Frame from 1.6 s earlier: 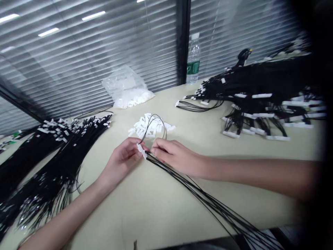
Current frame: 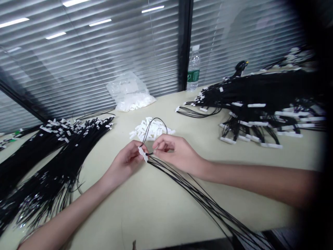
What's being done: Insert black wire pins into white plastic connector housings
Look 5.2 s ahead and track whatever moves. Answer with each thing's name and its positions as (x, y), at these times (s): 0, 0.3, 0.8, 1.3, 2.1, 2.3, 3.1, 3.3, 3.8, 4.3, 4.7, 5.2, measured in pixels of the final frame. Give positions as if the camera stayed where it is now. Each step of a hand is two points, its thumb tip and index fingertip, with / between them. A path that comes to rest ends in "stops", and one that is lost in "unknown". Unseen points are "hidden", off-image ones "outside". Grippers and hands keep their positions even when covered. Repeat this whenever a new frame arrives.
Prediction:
left hand: (146, 155)/(148, 151) (146, 154)/(147, 151) (145, 154)/(146, 148) (145, 154)/(146, 149) (143, 154)/(137, 148) (142, 154)/(137, 147) (142, 154)/(137, 147) (142, 154)/(137, 147) (143, 156)/(138, 149) stops
right hand: (155, 152)/(154, 150) (155, 149)/(154, 149) (179, 103)/(173, 99) (188, 82)/(181, 81) (149, 137)/(146, 139) (148, 135)/(146, 137) (148, 134)/(147, 137) (148, 134)/(147, 136) (146, 146)/(147, 146) (148, 146)/(149, 147) (148, 148)/(150, 148) (147, 147)/(147, 144)

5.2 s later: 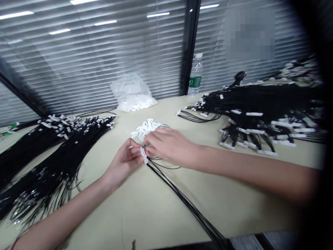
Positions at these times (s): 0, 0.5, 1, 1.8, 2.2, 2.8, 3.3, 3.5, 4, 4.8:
white connector housing with black wires: (144, 156) (149, 161) (147, 157) (145, 156) (143, 154) (143, 155) (145, 156) stops
right hand: (151, 147)/(150, 144) (162, 116)/(171, 123) (158, 114)/(166, 132) (164, 155)/(163, 159) (159, 141)/(144, 144) (229, 41)/(223, 37) (155, 143)/(157, 145) (153, 145)/(157, 147) (154, 145)/(158, 148) (153, 149)/(157, 151)

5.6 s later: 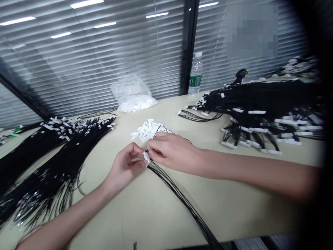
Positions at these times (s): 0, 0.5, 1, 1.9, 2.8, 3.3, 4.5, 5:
white connector housing with black wires: (147, 159) (147, 159) (148, 159) (141, 151) (138, 149) (134, 146) (141, 153) (143, 154)
left hand: (149, 163)/(144, 156) (149, 163)/(144, 158) (149, 164)/(144, 158) (143, 154)/(137, 148) (140, 152)/(132, 146) (138, 149)/(129, 144) (143, 154)/(135, 149) (145, 156)/(137, 152)
right hand: (152, 151)/(155, 154) (152, 151)/(155, 153) (152, 153)/(154, 155) (155, 147)/(152, 151) (154, 156)/(158, 161) (154, 138)/(147, 139) (150, 146)/(146, 151) (150, 141)/(149, 144)

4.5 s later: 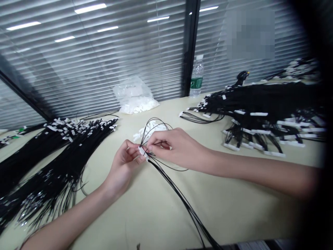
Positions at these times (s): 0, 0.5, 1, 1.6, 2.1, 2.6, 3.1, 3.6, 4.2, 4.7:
white connector housing with black wires: (144, 153) (146, 155) (146, 156) (147, 157) (146, 156) (141, 151) (137, 150) (140, 152) (143, 153) (144, 154)
right hand: (153, 147)/(150, 152) (153, 142)/(152, 145) (153, 143)/(153, 146) (156, 148)/(153, 149) (153, 151)/(151, 149) (161, 158)/(150, 155) (184, 86)/(175, 83) (175, 101)/(170, 102) (158, 144)/(161, 146) (156, 145)/(161, 147)

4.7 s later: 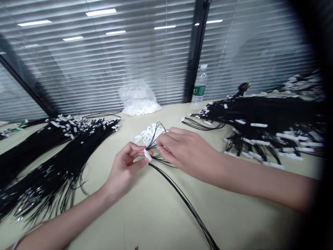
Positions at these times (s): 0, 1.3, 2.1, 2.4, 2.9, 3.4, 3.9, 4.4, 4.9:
white connector housing with black wires: (148, 156) (134, 152) (145, 155) (146, 155) (149, 157) (150, 161) (149, 159) stops
left hand: (149, 158)/(144, 153) (137, 154)/(132, 148) (145, 154)/(146, 146) (147, 154)/(150, 145) (149, 154)/(155, 143) (152, 156)/(154, 148) (148, 154)/(150, 145) (148, 154)/(151, 146) (147, 156)/(150, 148)
right hand: (161, 148)/(165, 150) (153, 167)/(153, 165) (148, 157)/(145, 162) (149, 159)/(147, 165) (149, 161)/(154, 167) (150, 165)/(153, 172) (149, 164)/(152, 168) stops

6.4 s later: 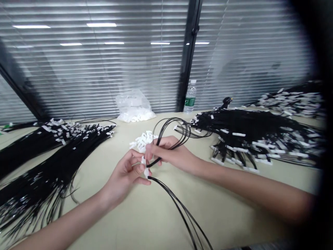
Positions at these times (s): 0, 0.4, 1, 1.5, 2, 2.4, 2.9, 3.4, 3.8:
white connector housing with black wires: (145, 167) (143, 162) (140, 162) (144, 167) (143, 168) (137, 158) (138, 161) (137, 161) (135, 158)
left hand: (147, 164)/(144, 161) (143, 159)/(141, 157) (140, 158)/(137, 157) (145, 165)/(143, 163) (144, 164)/(142, 159) (138, 157)/(134, 153) (139, 160)/(136, 153) (139, 159)/(136, 151) (137, 156)/(135, 150)
right hand: (148, 150)/(148, 160) (160, 126)/(157, 134) (189, 98)/(181, 104) (145, 157)/(148, 162) (164, 123)/(168, 136) (162, 119)/(158, 122) (151, 167)/(158, 175) (152, 169)/(158, 174) (153, 153)/(145, 153)

